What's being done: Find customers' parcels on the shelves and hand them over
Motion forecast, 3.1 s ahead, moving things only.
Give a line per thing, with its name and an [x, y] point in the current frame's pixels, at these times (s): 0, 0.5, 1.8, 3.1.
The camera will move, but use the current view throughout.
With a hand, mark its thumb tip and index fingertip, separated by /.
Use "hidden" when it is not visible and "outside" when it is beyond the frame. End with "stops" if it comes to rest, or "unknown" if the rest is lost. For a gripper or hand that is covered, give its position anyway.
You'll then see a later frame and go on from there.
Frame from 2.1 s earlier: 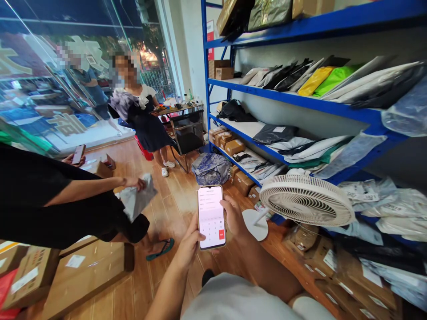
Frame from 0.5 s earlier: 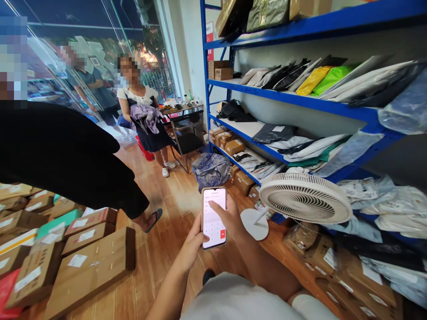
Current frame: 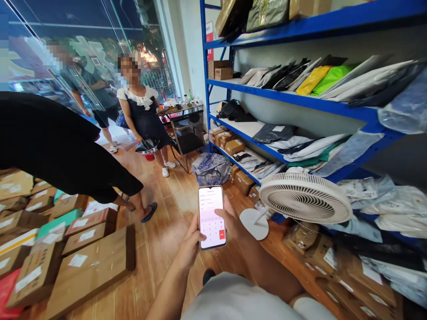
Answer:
left hand: [205, 238]/[202, 206] [207, 230]/[199, 205] [211, 235]/[200, 209] [199, 230]/[195, 206]
right hand: [215, 211]/[211, 198] [210, 225]/[208, 206] [212, 233]/[209, 210] [220, 224]/[209, 204]

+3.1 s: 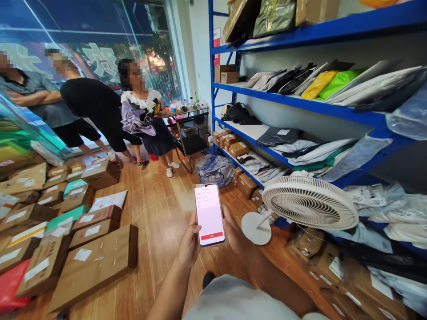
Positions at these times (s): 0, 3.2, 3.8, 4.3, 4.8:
smartphone: [209, 215] hidden [194, 248] [195, 296] hidden
right hand: [223, 219]/[213, 201] [177, 247]/[182, 242] [176, 224]/[164, 224] [169, 273]/[160, 276] unknown

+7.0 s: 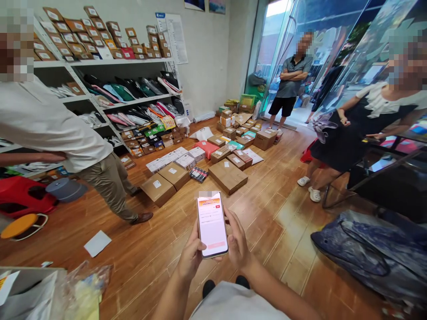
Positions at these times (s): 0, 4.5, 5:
smartphone: [212, 226] [196, 99] [195, 97]
right hand: [232, 237]/[225, 209] [199, 95]/[198, 98] [196, 93]/[195, 97]

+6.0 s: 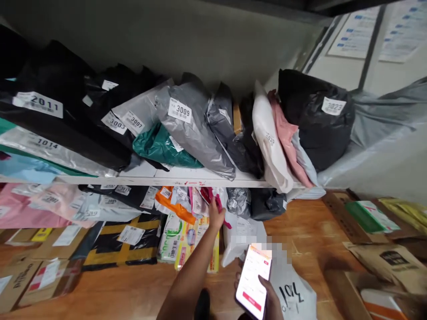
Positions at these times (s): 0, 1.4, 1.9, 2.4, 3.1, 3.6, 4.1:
smartphone: [254, 280] hidden [219, 203] [219, 215] [253, 235] outside hidden
black plastic mailer parcel: hidden [203, 191] [206, 192] [209, 195] [211, 234] outside hidden
left hand: [222, 207]/[213, 195] [229, 192]/[226, 187] unknown

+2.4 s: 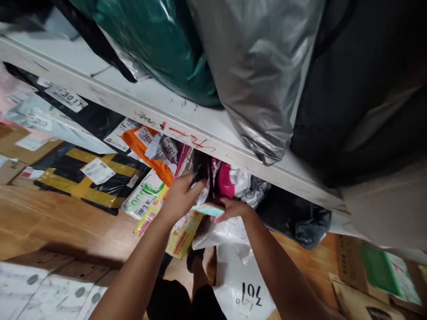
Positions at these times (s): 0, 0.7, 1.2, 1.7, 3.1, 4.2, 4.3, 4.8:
smartphone: [208, 210] outside hidden hidden hidden hidden hidden hidden
black plastic mailer parcel: [202, 171] [158, 271] hidden hidden hidden hidden hidden hidden
left hand: [205, 181]/[202, 190] [132, 261]/[132, 254] unknown
right hand: [221, 220]/[214, 201] outside unknown

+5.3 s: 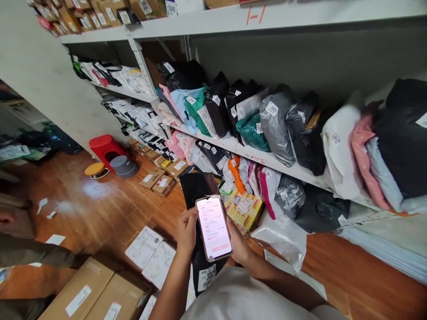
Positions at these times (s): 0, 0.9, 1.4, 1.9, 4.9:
smartphone: [213, 228] [181, 218] [161, 171] [142, 141] outside
black plastic mailer parcel: [200, 227] [161, 234] [132, 193] [116, 152] outside
left hand: [197, 211]/[203, 212] [155, 220]/[160, 210] [125, 197]/[128, 193] [105, 155]/[109, 155] outside
right hand: [226, 219]/[216, 213] [195, 206]/[177, 208] [164, 162]/[153, 167] [143, 136]/[136, 143] outside

